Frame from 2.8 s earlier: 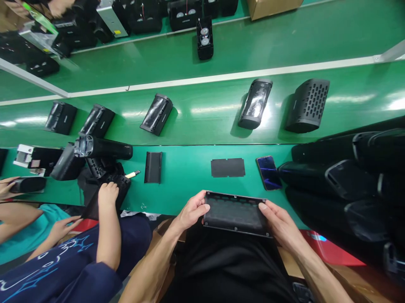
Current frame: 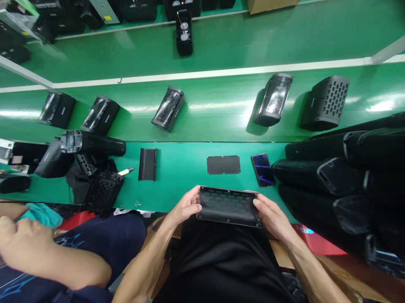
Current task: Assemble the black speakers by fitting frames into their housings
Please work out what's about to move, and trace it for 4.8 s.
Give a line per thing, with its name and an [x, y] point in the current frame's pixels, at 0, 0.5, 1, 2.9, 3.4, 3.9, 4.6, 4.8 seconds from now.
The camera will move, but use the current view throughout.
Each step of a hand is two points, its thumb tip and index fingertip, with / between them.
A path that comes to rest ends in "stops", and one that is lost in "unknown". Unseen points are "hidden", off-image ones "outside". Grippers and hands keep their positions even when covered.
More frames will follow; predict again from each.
black perforated curved frame: [228, 206] [226, 205] [227, 204] [191, 162] [190, 174] [193, 188] [203, 190] [204, 190]
black speaker housing: [273, 99] [273, 99] [273, 99] [265, 91] hidden hidden [175, 218] [176, 210]
left hand: [202, 208]/[207, 195] [201, 206]/[206, 193] [202, 201]/[206, 191] [176, 154]/[203, 156] [175, 167]/[201, 164] [187, 178]/[206, 175] [192, 188]/[210, 168] [194, 181]/[210, 167]

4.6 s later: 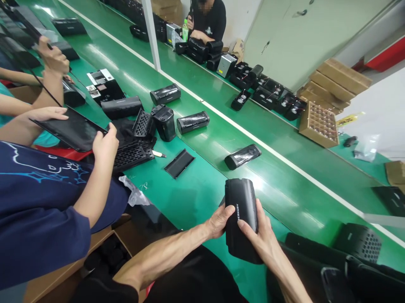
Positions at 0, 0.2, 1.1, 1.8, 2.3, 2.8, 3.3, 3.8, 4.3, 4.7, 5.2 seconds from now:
black perforated curved frame: [227, 215] [229, 216] hidden hidden hidden [227, 251] hidden hidden hidden hidden hidden
black speaker housing: [243, 219] [245, 214] [245, 259] [247, 258] [236, 251] [227, 247] [261, 239] [244, 256] [237, 250] [239, 251] [244, 254]
left hand: [234, 207]/[245, 202] [235, 203]/[242, 201] [222, 238]/[223, 215] [214, 240]/[215, 212] [219, 225]/[214, 215] [214, 219]/[207, 220] [225, 212]/[227, 209] [216, 239]/[217, 210] [217, 229]/[213, 214] [217, 232]/[214, 212] [219, 243]/[218, 211]
right hand: [241, 218]/[256, 199] [245, 221]/[259, 201] [259, 300]/[260, 266] [262, 295]/[260, 258] [256, 260]/[249, 245] [245, 247]/[239, 244] [246, 248]/[264, 218] [255, 287]/[259, 259] [253, 267]/[252, 247] [251, 270]/[253, 251] [251, 276]/[258, 254]

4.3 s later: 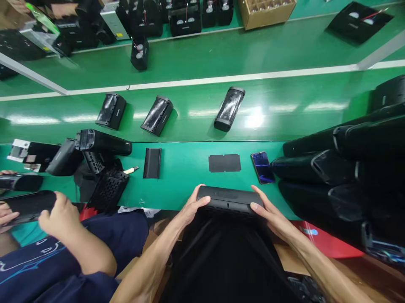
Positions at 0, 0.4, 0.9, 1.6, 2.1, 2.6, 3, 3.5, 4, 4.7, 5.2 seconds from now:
black perforated curved frame: hidden hidden hidden [226, 200] [224, 196] [215, 165] [215, 156] [221, 103] [232, 99] stops
black speaker housing: [230, 203] [230, 203] [229, 205] [226, 199] [225, 196] [214, 166] [215, 157] [220, 106] [230, 102] stops
black perforated curved frame: [28, 206] [28, 206] [28, 206] [28, 206] [28, 206] [28, 206] [28, 206] [28, 206] [28, 206] [200, 177] [196, 175]
black speaker housing: [230, 109] [230, 109] [230, 109] [230, 109] [230, 109] [230, 109] [230, 109] [230, 109] [230, 109] [230, 109] [262, 102]
left hand: [209, 197]/[206, 184] [207, 200]/[204, 183] [209, 210]/[202, 182] unknown
right hand: [252, 204]/[251, 185] [250, 208]/[253, 188] [251, 213]/[255, 189] [242, 189]/[243, 187] [244, 192]/[243, 188] [235, 174]/[231, 169] [237, 172]/[234, 164] [227, 116]/[228, 120] [209, 154]/[213, 155] [228, 172]/[223, 174] [249, 115]/[275, 110]

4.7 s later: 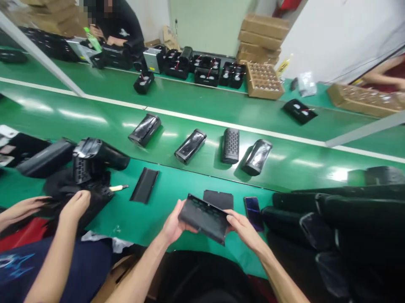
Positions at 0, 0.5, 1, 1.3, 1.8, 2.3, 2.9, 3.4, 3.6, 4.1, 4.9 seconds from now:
black perforated curved frame: [204, 218] [194, 211] [172, 218] [161, 246] [177, 257] [228, 255] [235, 268] [233, 263] [232, 262] [231, 261] [230, 267]
black speaker housing: [258, 157] [262, 155] [283, 162] [201, 183] [178, 183] stops
left hand: [183, 200]/[194, 204] [177, 207]/[182, 206] [156, 214]/[164, 212] [142, 238]/[149, 232] [143, 235]/[157, 223] [197, 227]/[207, 234] [208, 240]/[206, 233] [209, 240]/[207, 235] [210, 240]/[209, 237] [211, 240]/[210, 239] [213, 242]/[209, 241]
right hand: [228, 215]/[221, 215] [249, 161]/[270, 162] [279, 152]/[285, 148] [200, 184]/[202, 173] [170, 187]/[172, 165] [253, 251]/[246, 251] [248, 253]/[248, 266] [242, 251]/[244, 252] [234, 245]/[237, 238] [233, 249]/[235, 238] [231, 251]/[227, 250]

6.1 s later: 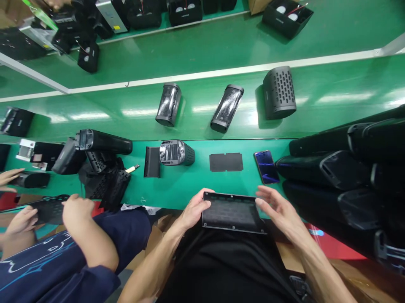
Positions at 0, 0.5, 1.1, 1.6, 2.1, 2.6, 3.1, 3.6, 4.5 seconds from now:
black perforated curved frame: [232, 212] [231, 210] [230, 210] [231, 210] [230, 209] [230, 209] [209, 209] [164, 219] [200, 193]
black speaker housing: [177, 153] [177, 153] [177, 153] [177, 153] [177, 153] [177, 153] [177, 153] [174, 155] [252, 203]
left hand: [211, 203]/[213, 196] [206, 210]/[213, 192] [206, 209]/[213, 192] [205, 212]/[214, 192] [205, 211]/[213, 191] [205, 211]/[214, 191] [190, 184]/[209, 197] [165, 207]/[192, 206] [188, 182]/[214, 184]
right hand: [255, 199]/[254, 192] [256, 206]/[256, 213] [255, 208]/[256, 215] [256, 208]/[256, 213] [255, 208]/[255, 212] [255, 206]/[254, 211] [228, 193]/[228, 200] [176, 169]/[180, 138] [265, 177]/[250, 186]

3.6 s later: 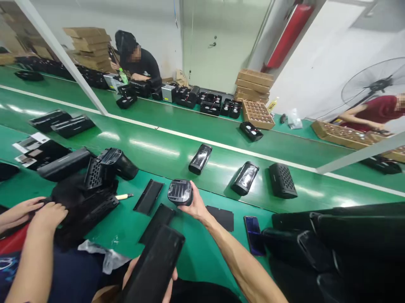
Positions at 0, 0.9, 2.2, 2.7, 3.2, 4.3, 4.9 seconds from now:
black perforated curved frame: [155, 265] [197, 243] [201, 240] [203, 244] [205, 247] [204, 237] hidden
black speaker housing: [181, 194] [249, 268] [234, 255] [222, 245] [222, 245] [219, 236] [226, 271]
left hand: [163, 248]/[188, 256] [187, 226]/[214, 236] [191, 227]/[211, 230] [204, 235]/[212, 221] [206, 235]/[213, 220] [207, 229]/[206, 215] [198, 263]/[200, 224]
right hand: [177, 208]/[189, 180] [260, 240]/[247, 247] [235, 226]/[242, 211] [218, 225]/[234, 204] [218, 222]/[233, 204] [223, 236]/[235, 217] outside/[251, 268]

